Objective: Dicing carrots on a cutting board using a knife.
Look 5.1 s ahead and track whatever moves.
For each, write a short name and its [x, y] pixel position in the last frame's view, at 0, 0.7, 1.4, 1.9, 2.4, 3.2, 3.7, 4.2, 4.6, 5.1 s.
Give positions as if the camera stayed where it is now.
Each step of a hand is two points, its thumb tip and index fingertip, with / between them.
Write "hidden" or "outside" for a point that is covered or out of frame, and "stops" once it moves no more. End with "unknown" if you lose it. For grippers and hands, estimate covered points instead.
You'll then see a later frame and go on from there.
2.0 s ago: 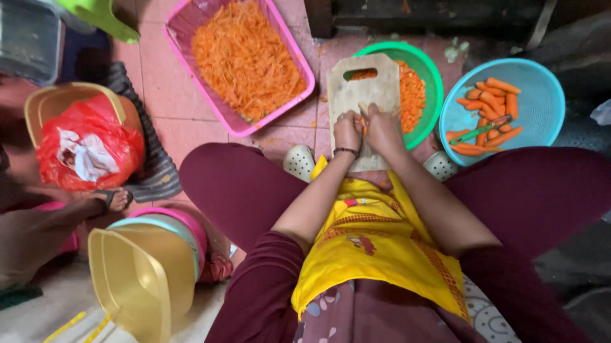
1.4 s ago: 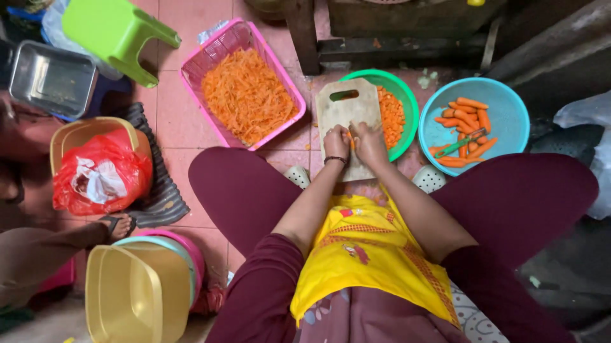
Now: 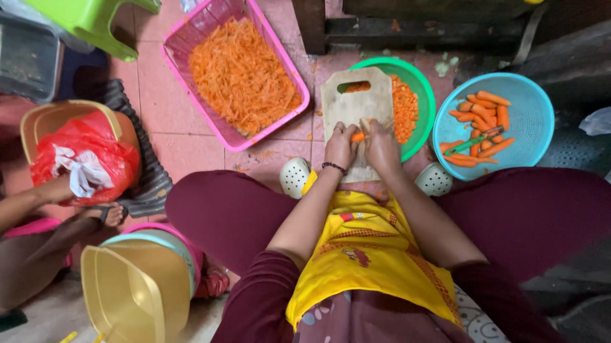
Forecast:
wooden cutting board: [357, 122] [357, 122] [357, 122] [357, 122] [357, 122] [357, 122] [357, 122] [370, 118] [369, 111] [360, 103]
wooden-handled crinkle knife: [366, 128] [374, 128] [376, 131] [378, 129] [367, 142] [389, 133] [397, 146] [407, 139] [406, 141] [380, 117]
short carrot piece: [357, 137] [356, 136] [354, 137] [361, 141] [358, 142] [368, 135] [383, 121] [348, 98] [339, 95] [335, 100]
bunch of diced carrot: hidden hidden hidden hidden hidden [375, 132] [375, 132] [376, 121] [376, 118] [364, 116]
left hand: [357, 143]/[357, 133] [358, 138]/[353, 134] [351, 137]/[352, 136] [359, 139]/[358, 142] [355, 141]/[354, 145] [362, 136]/[360, 136] [378, 126]/[383, 116] [338, 97]/[340, 99] [327, 97]/[336, 96] [324, 97]/[327, 97]
right hand: [370, 138]/[372, 128] [364, 139]/[366, 130] [364, 142]/[361, 138] [367, 143]/[368, 136] [368, 144]/[374, 128] [389, 133]/[400, 121] [395, 148]/[403, 138] [405, 138]/[412, 125] [405, 142]/[411, 123] [385, 118]/[391, 107]

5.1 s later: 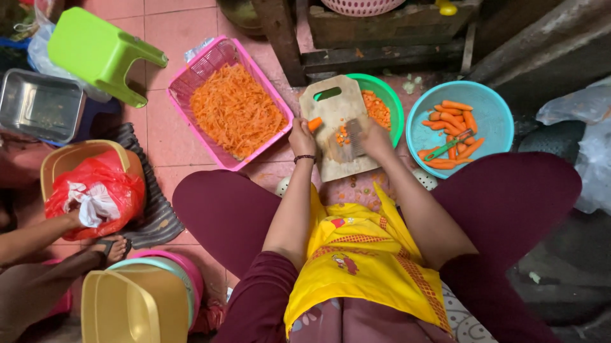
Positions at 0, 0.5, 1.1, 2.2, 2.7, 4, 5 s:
wooden-handled crinkle knife: [356, 135] [367, 123] [338, 135] [334, 134] [335, 137] [344, 133] [340, 136]
short carrot piece: [314, 124] [332, 149] [336, 139] [334, 143] [333, 143] [339, 145] [337, 147]
left hand: [304, 122]/[307, 122] [328, 140]/[328, 136] [336, 145]/[332, 136] [334, 145]/[331, 138] [333, 146]/[331, 140] [339, 151]/[336, 140] [338, 150]/[335, 145]
right hand: [361, 135]/[365, 126] [370, 126]/[374, 119] [342, 140]/[345, 131] [338, 141]/[339, 129] [335, 146]/[339, 137] [349, 142]/[350, 131] [345, 145]/[346, 133]

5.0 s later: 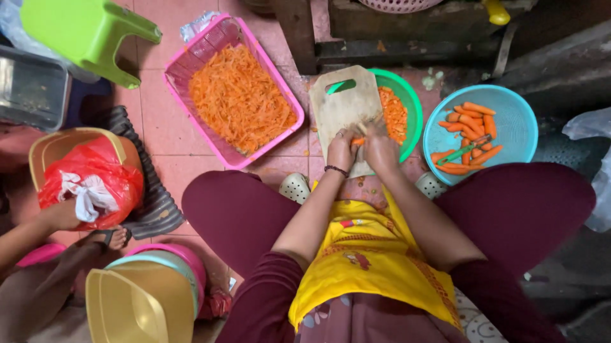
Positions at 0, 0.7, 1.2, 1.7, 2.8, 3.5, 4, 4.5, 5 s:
wooden-handled crinkle knife: [364, 131] [363, 122] [354, 132] [348, 128] [473, 104] [540, 95] [588, 106] [526, 122] [536, 98]
left hand: [359, 145]/[357, 139] [355, 140]/[351, 137] [348, 145]/[345, 142] [346, 138]/[343, 140] [351, 108]/[342, 95] [411, 122]/[410, 116] [449, 110]/[451, 100] [458, 144]/[456, 138] [478, 117]/[489, 101]
right hand: [369, 141]/[370, 127] [366, 131]/[369, 118] [359, 143]/[358, 129] [352, 139]/[351, 134] [472, 109]/[480, 101] [543, 104]/[558, 97] [590, 115]/outside [526, 138]/[531, 131] [540, 117]/[544, 109]

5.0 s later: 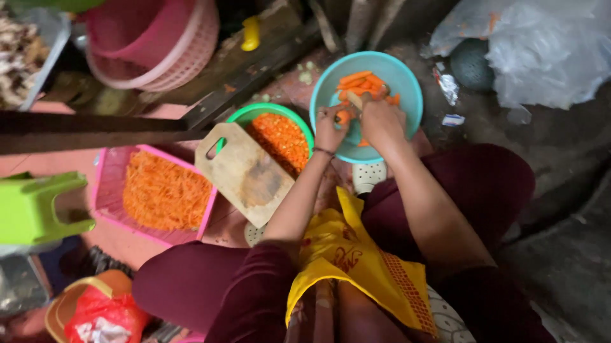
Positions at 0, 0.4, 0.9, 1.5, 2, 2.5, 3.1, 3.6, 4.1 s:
wooden-handled crinkle knife: [354, 102] [274, 174] [265, 185] [253, 189] [293, 229] [269, 185] [272, 178] [248, 195] [251, 191]
whole peeled carrot: [342, 117] [250, 176] [260, 195] [261, 197] [227, 201] [254, 199] [245, 190] [253, 202] [255, 201]
left hand: [346, 123]/[345, 107] [255, 184]/[243, 169] [264, 198]/[256, 193] [267, 199]/[258, 193] [232, 204]/[214, 195] [244, 199]/[242, 203] [217, 211]/[213, 206] [263, 204]/[252, 196] [266, 205]/[250, 192]
right hand: [365, 115]/[369, 104] [288, 175]/[286, 169] [274, 186]/[272, 173] [266, 197]/[258, 185] [294, 230]/[287, 220] [277, 190]/[280, 181] [280, 182]/[281, 173] [261, 200]/[257, 193] [263, 200]/[256, 185]

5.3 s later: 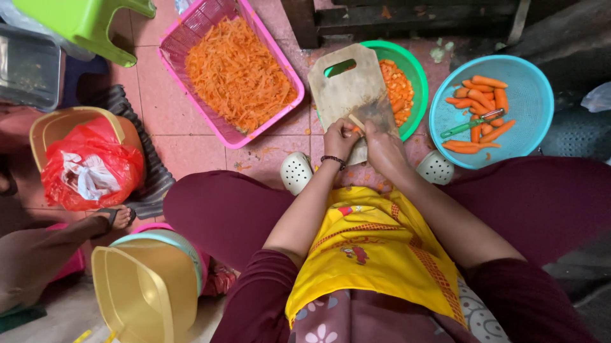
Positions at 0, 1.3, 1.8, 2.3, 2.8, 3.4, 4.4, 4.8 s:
right hand: [375, 138]/[370, 132] [367, 159]/[361, 119] [367, 134]/[360, 110] [369, 138]/[362, 120] [366, 142]/[361, 127] [376, 134]/[375, 119] [365, 134]/[364, 118] [367, 138]/[366, 126]

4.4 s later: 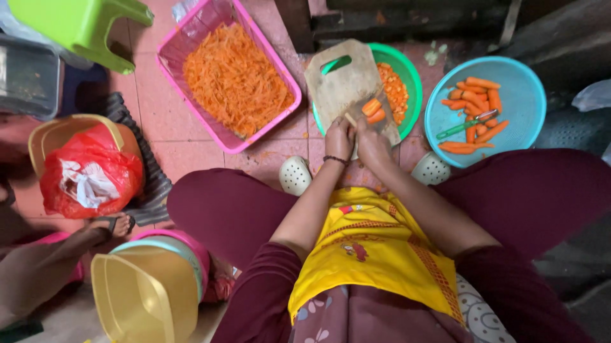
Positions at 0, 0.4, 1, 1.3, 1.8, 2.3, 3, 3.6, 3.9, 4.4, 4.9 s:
wooden-handled crinkle knife: [351, 121] [352, 126] [386, 117] [392, 118] [366, 122] [360, 110] [359, 110] [354, 119] [368, 112] [372, 113] [365, 112]
whole peeled carrot: hidden hidden [363, 128] [355, 121] [344, 109] [356, 120] stops
left hand: [355, 129]/[350, 129] [353, 131]/[350, 132] [366, 126]/[361, 117] [370, 116]/[373, 110] [344, 108]/[344, 100] [358, 124]/[351, 116] [352, 122]/[349, 118] [353, 123]/[350, 122] [351, 126]/[351, 113] [353, 126]/[355, 116] [358, 130]/[354, 117]
right hand: [363, 137]/[361, 121] [364, 141]/[363, 129] [394, 125]/[400, 109] [400, 124]/[404, 118] [373, 134]/[369, 121] [368, 122]/[367, 111] [368, 122]/[367, 112] [366, 127]/[364, 121] [373, 123]/[377, 113] [379, 126]/[380, 115] [371, 123]/[373, 117]

